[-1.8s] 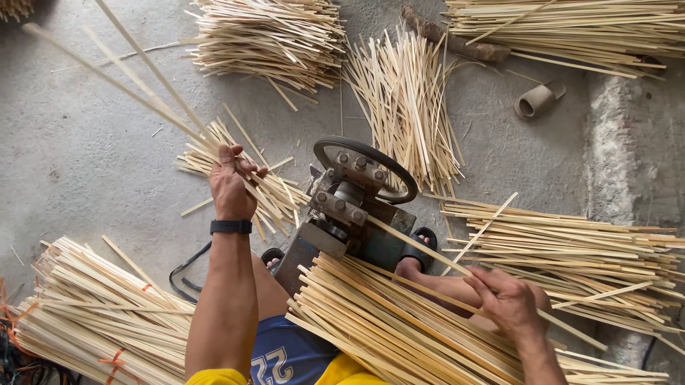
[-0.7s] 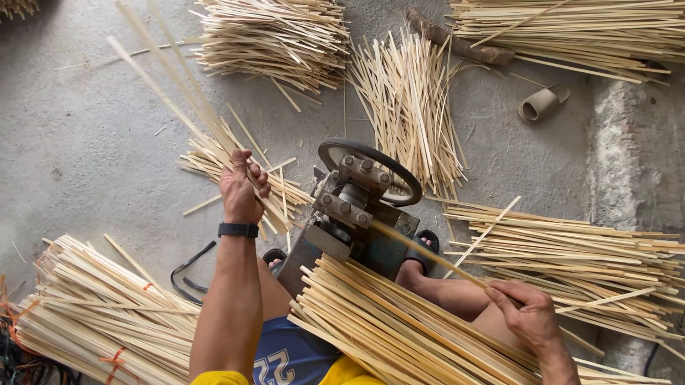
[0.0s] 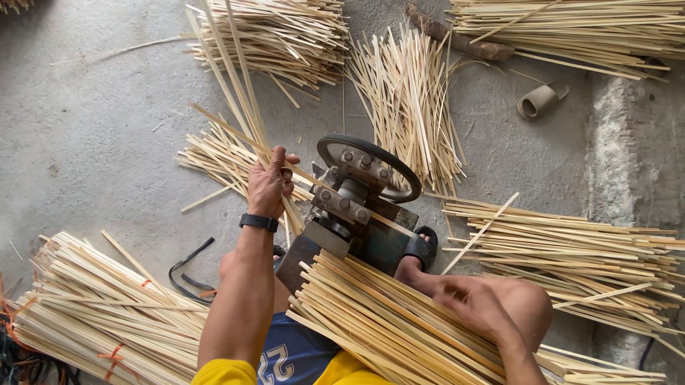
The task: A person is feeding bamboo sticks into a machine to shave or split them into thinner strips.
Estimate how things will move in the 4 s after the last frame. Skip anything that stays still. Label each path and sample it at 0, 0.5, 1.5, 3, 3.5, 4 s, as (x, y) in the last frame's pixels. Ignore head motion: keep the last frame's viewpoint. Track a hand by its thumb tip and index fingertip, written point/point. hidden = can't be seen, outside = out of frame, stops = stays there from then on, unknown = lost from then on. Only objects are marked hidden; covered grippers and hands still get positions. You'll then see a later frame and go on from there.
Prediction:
bunch of shaved bamboo strips: (246, 112) (196, 111) (241, 120) (233, 108) (189, 122) (239, 114)
bamboo strip: (305, 174) (178, 114) hidden hidden hidden hidden
bamboo strip: hidden hidden hidden hidden (487, 281) (274, 158)
left hand: (277, 149)/(286, 158) (234, 142)/(246, 145) (277, 155)/(281, 154) (266, 144)/(274, 152) (227, 147)/(240, 148) (270, 148)/(276, 149)
right hand: (440, 294)/(442, 283) (470, 304)/(471, 294) (448, 260)/(454, 248) (443, 298)/(445, 287) (483, 281)/(484, 273) (440, 306)/(440, 293)

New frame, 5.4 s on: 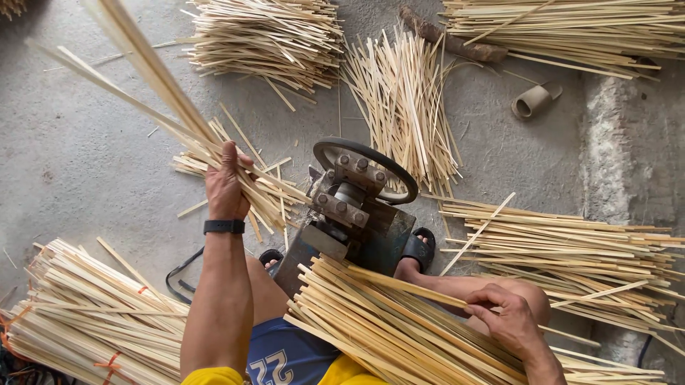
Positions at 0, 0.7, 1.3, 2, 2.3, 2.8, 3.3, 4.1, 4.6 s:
bunch of shaved bamboo strips: (186, 115) (243, 132) (180, 126) (228, 118) (195, 124) (232, 130) (238, 118) (245, 130) (215, 125)
bamboo strip: (469, 306) (407, 236) hidden hidden hidden hidden hidden hidden hidden
bamboo strip: hidden hidden (490, 284) (204, 124) hidden hidden hidden hidden hidden
bamboo strip: hidden hidden hidden hidden (449, 305) (469, 271) (243, 140) hidden hidden
bamboo strip: hidden hidden hidden hidden hidden hidden hidden (400, 236) (194, 129)
left hand: (227, 146)/(234, 150) (277, 161)/(277, 158) (221, 146)/(232, 154) (264, 148)/(266, 148) (232, 147)/(239, 156) (271, 160)/(269, 154) (272, 149)/(274, 148) (277, 161)/(276, 158) (248, 151)/(254, 157)
right hand: (468, 310)/(467, 300) (451, 271)/(456, 256) (476, 282)/(476, 272) (444, 312)/(442, 308) (454, 311)/(452, 305) (465, 271)/(464, 264) (445, 314)/(443, 311) (451, 274)/(458, 262) (458, 311)/(457, 310)

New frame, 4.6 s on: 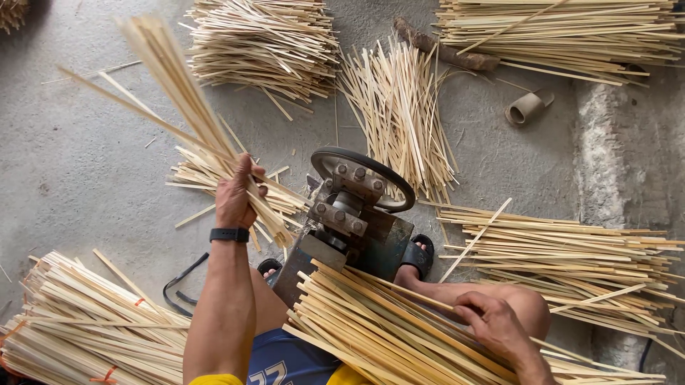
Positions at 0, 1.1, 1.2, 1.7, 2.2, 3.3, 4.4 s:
bunch of shaved bamboo strips: (209, 134) (226, 138) (216, 136) (185, 139) (234, 141) (224, 141) (227, 140)
bamboo strip: (471, 314) (219, 148) (208, 147) hidden hidden hidden hidden
bamboo strip: hidden hidden hidden (485, 298) (396, 242) hidden hidden
left hand: (242, 158)/(248, 164) (260, 164)/(261, 161) (247, 160)/(252, 162) (230, 165)/(231, 162) (274, 174)/(269, 166) (262, 168)/(259, 163) (265, 168)/(262, 163)
right hand: (455, 312)/(454, 312) (438, 322)/(437, 317) (449, 315)/(449, 312) (490, 308)/(491, 298) (450, 277)/(454, 264) (433, 266)/(436, 249) (452, 283)/(457, 271)

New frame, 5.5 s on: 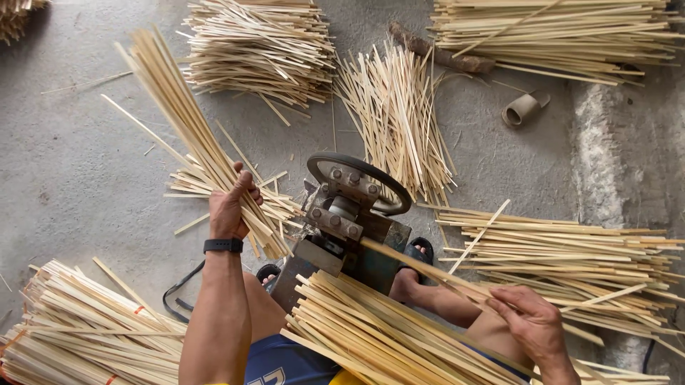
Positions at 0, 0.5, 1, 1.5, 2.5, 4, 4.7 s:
bunch of shaved bamboo strips: (207, 144) (223, 149) (205, 142) (212, 145) (218, 149) (219, 145) (187, 148)
bamboo strip: (482, 291) (385, 242) (184, 147) hidden hidden hidden hidden
bamboo strip: hidden (492, 312) (494, 299) (371, 234) hidden hidden hidden
bamboo strip: hidden hidden hidden hidden hidden (208, 153) (165, 147)
left hand: (246, 175)/(244, 165) (267, 179)/(261, 171) (240, 171)/(242, 166) (249, 174)/(250, 173) (262, 180)/(259, 177) (256, 172)/(257, 167) (231, 169)/(240, 175)
right hand: (489, 305)/(488, 293) (455, 286)/(461, 268) (475, 298)/(474, 288) (441, 278)/(445, 262) (454, 278)/(456, 262) (431, 332)/(432, 334) (463, 315)/(459, 304)

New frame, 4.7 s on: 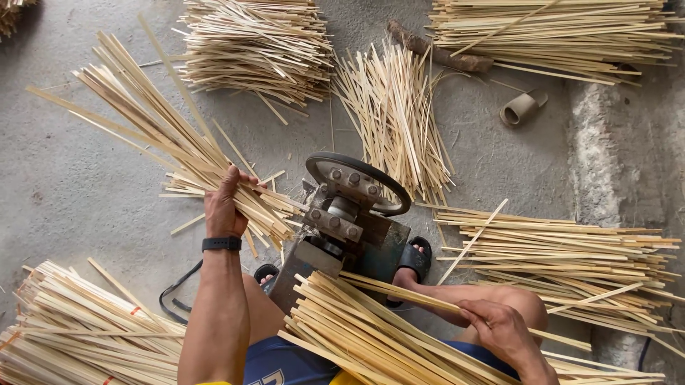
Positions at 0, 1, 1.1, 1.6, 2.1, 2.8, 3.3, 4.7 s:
bunch of shaved bamboo strips: (187, 148) (225, 144) (216, 145) (189, 150) (219, 151) (186, 147) (222, 146) (218, 145)
bamboo strip: (466, 310) (235, 166) (190, 151) hidden hidden hidden hidden hidden
bamboo strip: hidden (485, 321) (493, 316) (480, 284) (281, 186) hidden hidden hidden
bamboo strip: hidden hidden hidden hidden hidden (477, 320) (469, 281) hidden
left hand: (232, 170)/(241, 175) (262, 173)/(264, 170) (250, 172)/(252, 169) (225, 173)/(234, 176) (254, 174)/(255, 169) (224, 169)/(230, 172) (261, 179)/(252, 167) (258, 176)/(253, 163)
right hand: (465, 316)/(461, 305) (464, 322)/(463, 318) (485, 317)/(483, 312) (462, 285)/(463, 276) (437, 327)/(438, 318) (479, 322)/(475, 315) (473, 287)/(476, 280) (444, 332)/(444, 318)

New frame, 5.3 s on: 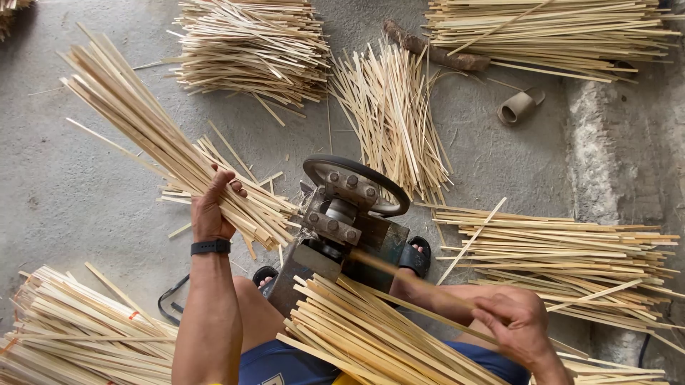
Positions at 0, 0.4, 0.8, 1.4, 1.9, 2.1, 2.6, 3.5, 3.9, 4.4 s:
bunch of shaved bamboo strips: (177, 150) (217, 150) (212, 146) (205, 154) (207, 150) (192, 152) (178, 154) (215, 149) (190, 152) (180, 158)
bamboo strip: (471, 307) (425, 261) (227, 164) hidden hidden hidden hidden hidden hidden hidden
bamboo strip: hidden hidden (463, 322) (447, 269) (192, 151) (179, 152) hidden hidden hidden hidden
bamboo strip: hidden hidden hidden hidden hidden hidden (466, 318) (289, 201) (177, 156) hidden
bamboo strip: hidden hidden hidden hidden hidden hidden hidden hidden (465, 327) (478, 288)
left hand: (220, 173)/(214, 166) (253, 181)/(246, 169) (250, 175)/(244, 162) (249, 181)/(242, 174) (245, 176)/(237, 163) (229, 174)/(223, 163) (227, 180)/(225, 176) (254, 185)/(252, 173) (230, 177)/(223, 165) (224, 189)/(218, 176)
right hand: (475, 315)/(473, 304) (452, 279)/(451, 267) (448, 325)/(448, 320) (450, 278)/(450, 264) (437, 340)/(438, 341) (445, 336)/(442, 336) (465, 320)/(460, 314) (443, 323)/(441, 304) (447, 326)/(443, 316) (469, 287)/(469, 279)

